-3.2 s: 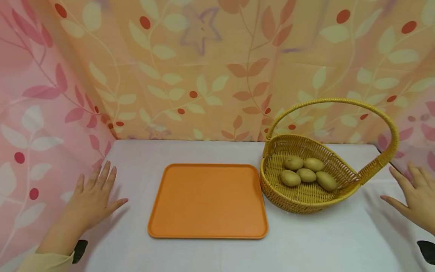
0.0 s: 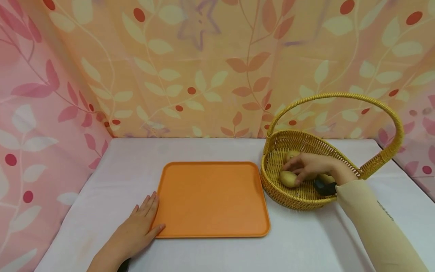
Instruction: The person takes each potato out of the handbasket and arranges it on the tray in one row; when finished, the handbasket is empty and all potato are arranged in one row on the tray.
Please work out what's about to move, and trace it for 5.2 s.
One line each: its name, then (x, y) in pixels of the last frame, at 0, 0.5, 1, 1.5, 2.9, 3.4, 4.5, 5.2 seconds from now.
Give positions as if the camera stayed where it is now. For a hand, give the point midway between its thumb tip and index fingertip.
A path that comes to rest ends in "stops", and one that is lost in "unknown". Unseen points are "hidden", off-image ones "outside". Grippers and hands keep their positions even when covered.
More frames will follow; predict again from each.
yellow-brown potato: (289, 179) (287, 182) (286, 169) (291, 159) (208, 174) (184, 180) (167, 183) (166, 185)
right hand: (288, 178) (288, 183) (287, 168) (294, 157) (207, 174) (182, 181) (168, 182) (169, 182)

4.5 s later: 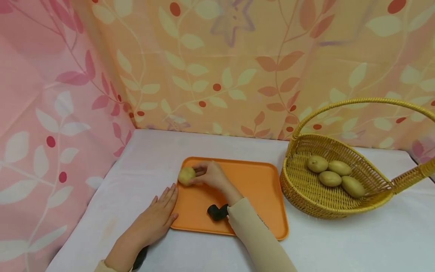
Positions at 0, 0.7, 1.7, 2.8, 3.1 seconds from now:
right hand: (187, 176) (188, 176) (234, 165) (318, 146) (319, 148)

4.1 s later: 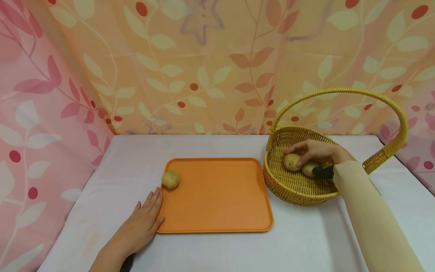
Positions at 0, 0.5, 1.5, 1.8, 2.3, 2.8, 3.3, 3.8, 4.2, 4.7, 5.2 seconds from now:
large yellow-brown potato: (293, 162) (293, 161) (299, 141) (295, 138) (290, 135) (269, 140) (241, 151) (215, 164) (200, 174) (193, 180) (192, 180)
right hand: (291, 160) (292, 161) (299, 139) (296, 137) (291, 134) (269, 139) (239, 151) (212, 164) (196, 173) (189, 180) (190, 179)

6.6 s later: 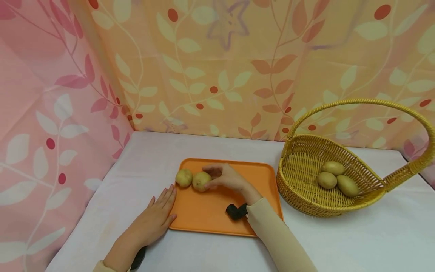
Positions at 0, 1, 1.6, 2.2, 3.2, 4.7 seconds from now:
small yellow-brown potato: (327, 180) (327, 180) (327, 180) (327, 180) (320, 188) (320, 187)
right hand: (202, 177) (239, 162) (297, 166) (328, 169) (320, 185) (318, 185)

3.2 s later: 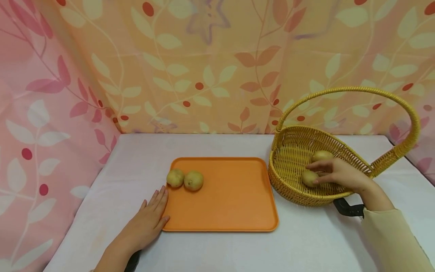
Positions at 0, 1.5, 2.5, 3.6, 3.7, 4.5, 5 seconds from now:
small yellow-brown potato: (311, 178) (311, 177) (313, 166) (292, 162) (289, 161) (256, 157) (235, 161)
right hand: (310, 175) (309, 175) (311, 165) (291, 161) (288, 161) (254, 158) (232, 160)

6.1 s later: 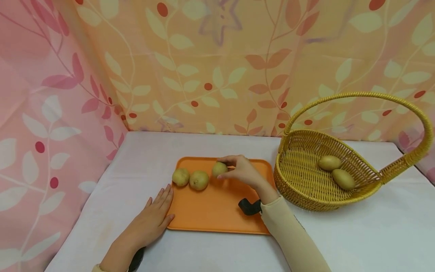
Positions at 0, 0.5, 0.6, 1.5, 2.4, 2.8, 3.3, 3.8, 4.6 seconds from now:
right hand: (215, 170) (213, 177) (213, 177) (215, 178) (218, 175) (219, 172) (219, 169) (229, 158) (279, 153)

